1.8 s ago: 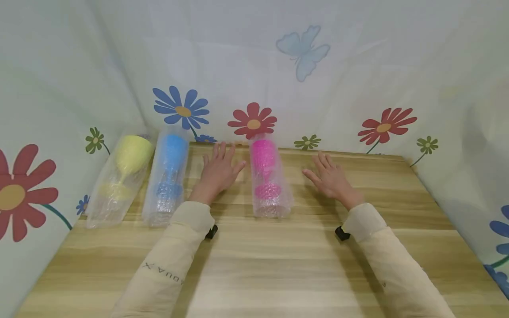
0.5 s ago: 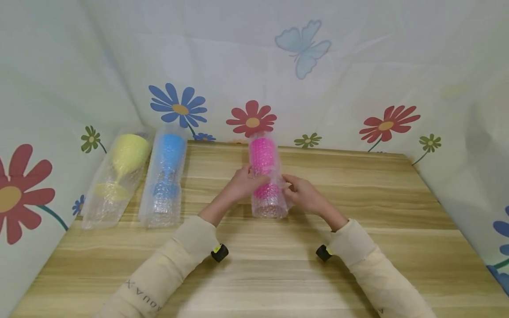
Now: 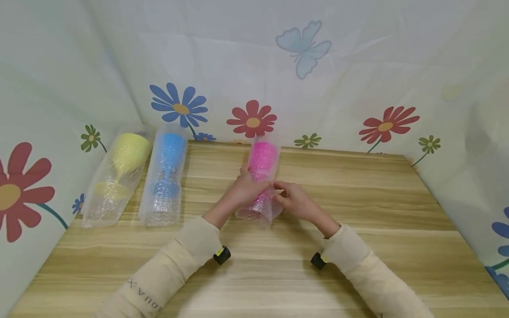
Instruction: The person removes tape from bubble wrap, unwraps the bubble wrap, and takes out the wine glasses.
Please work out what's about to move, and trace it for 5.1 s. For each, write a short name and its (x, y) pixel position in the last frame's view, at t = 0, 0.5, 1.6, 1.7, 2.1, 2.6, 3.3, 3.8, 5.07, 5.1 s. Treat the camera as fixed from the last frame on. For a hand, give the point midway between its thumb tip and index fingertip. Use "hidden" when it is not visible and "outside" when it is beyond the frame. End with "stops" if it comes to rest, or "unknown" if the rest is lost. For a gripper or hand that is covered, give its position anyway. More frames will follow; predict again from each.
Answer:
pink wine glass: (260, 175) (261, 175) (262, 176) (262, 176) (263, 176) (262, 174) (261, 174) (261, 174) (258, 189) (257, 190)
clear bubble wrap sheet: (262, 182) (261, 181) (261, 183) (261, 183) (261, 183) (260, 182) (263, 183) (263, 183) (264, 202) (264, 203)
right hand: (266, 189) (265, 186) (263, 181) (262, 180) (266, 180) (269, 177) (289, 179) (275, 169) (271, 185) (271, 186)

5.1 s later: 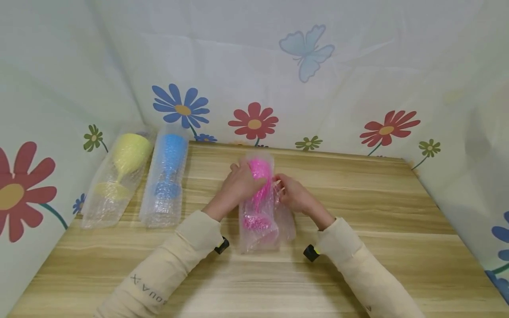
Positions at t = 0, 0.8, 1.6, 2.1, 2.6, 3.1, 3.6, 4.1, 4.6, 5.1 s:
clear bubble wrap sheet: (264, 205) (265, 213) (267, 216) stops
left hand: (251, 170) (257, 174) (260, 174) stops
right hand: (272, 188) (269, 181) (269, 180) (268, 177) (262, 170) (261, 171) (270, 171) (277, 169) (284, 173) (279, 190)

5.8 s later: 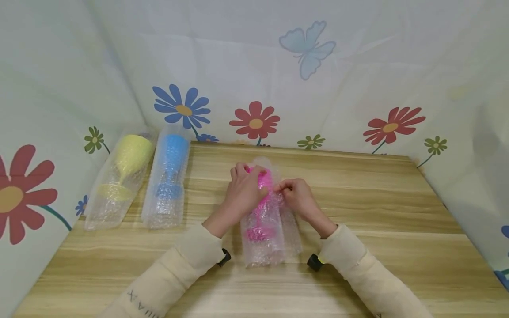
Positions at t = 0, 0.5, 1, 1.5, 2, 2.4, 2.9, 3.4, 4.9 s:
pink wine glass: (258, 198) (252, 198) (247, 198) (244, 197) (239, 196) (237, 195) (243, 195) (245, 193) (256, 188)
clear bubble wrap sheet: (268, 215) (260, 214) (260, 214) (260, 213) (259, 213) (260, 212) (267, 211) (272, 211) (289, 204)
left hand: (261, 179) (259, 184) (249, 183) (254, 187) (247, 184) (245, 181) (250, 182) (246, 181) (254, 176)
right hand: (275, 191) (265, 185) (267, 189) (272, 196) (274, 197) (281, 195) (288, 191) (295, 191) (310, 183)

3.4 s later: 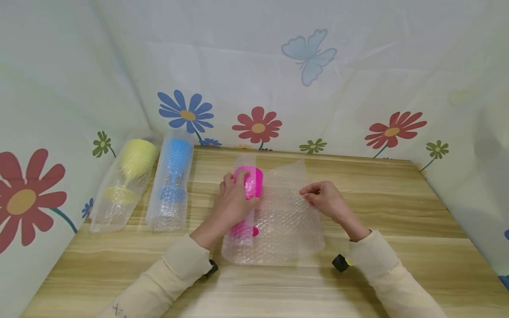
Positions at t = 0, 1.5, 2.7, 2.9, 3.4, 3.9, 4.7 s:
pink wine glass: (247, 196) (258, 191) (256, 191) (254, 191) stops
clear bubble wrap sheet: (274, 214) (291, 207) (290, 209) (290, 209) (292, 210) (303, 210) (304, 210)
left hand: (248, 185) (256, 179) (261, 186) (259, 188) (255, 183) (253, 185) (247, 185)
right hand: (297, 194) (312, 186) (312, 193) (313, 193) (326, 194) (336, 194) (337, 200)

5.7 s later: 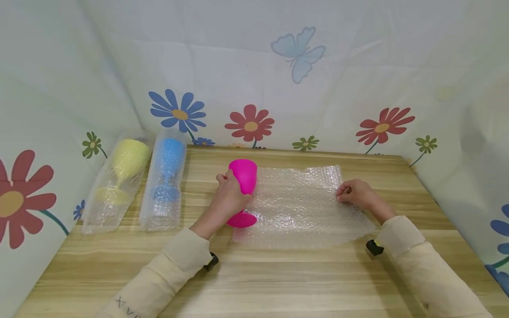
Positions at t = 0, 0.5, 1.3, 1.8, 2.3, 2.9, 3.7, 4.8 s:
pink wine glass: (243, 187) (243, 187) (243, 186) (243, 183) (245, 189) (243, 200) (245, 215) (217, 167)
left hand: (236, 185) (235, 184) (237, 177) (237, 176) (237, 178) (238, 194) (240, 206) (212, 162)

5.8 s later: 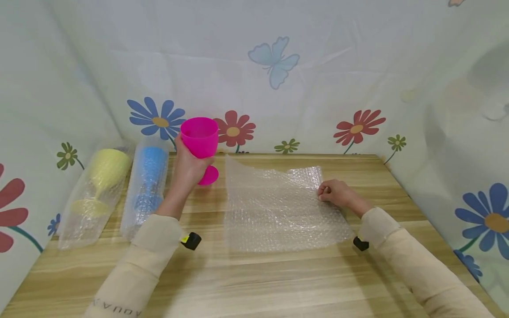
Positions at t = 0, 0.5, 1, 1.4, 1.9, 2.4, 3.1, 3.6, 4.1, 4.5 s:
clear bubble wrap sheet: (282, 208) (282, 208) (282, 208) (282, 208) (282, 208) (292, 214) (329, 197) (344, 194) (359, 192) (362, 192)
right hand: (313, 196) (313, 195) (313, 195) (313, 195) (313, 195) (320, 194) (356, 192) unknown

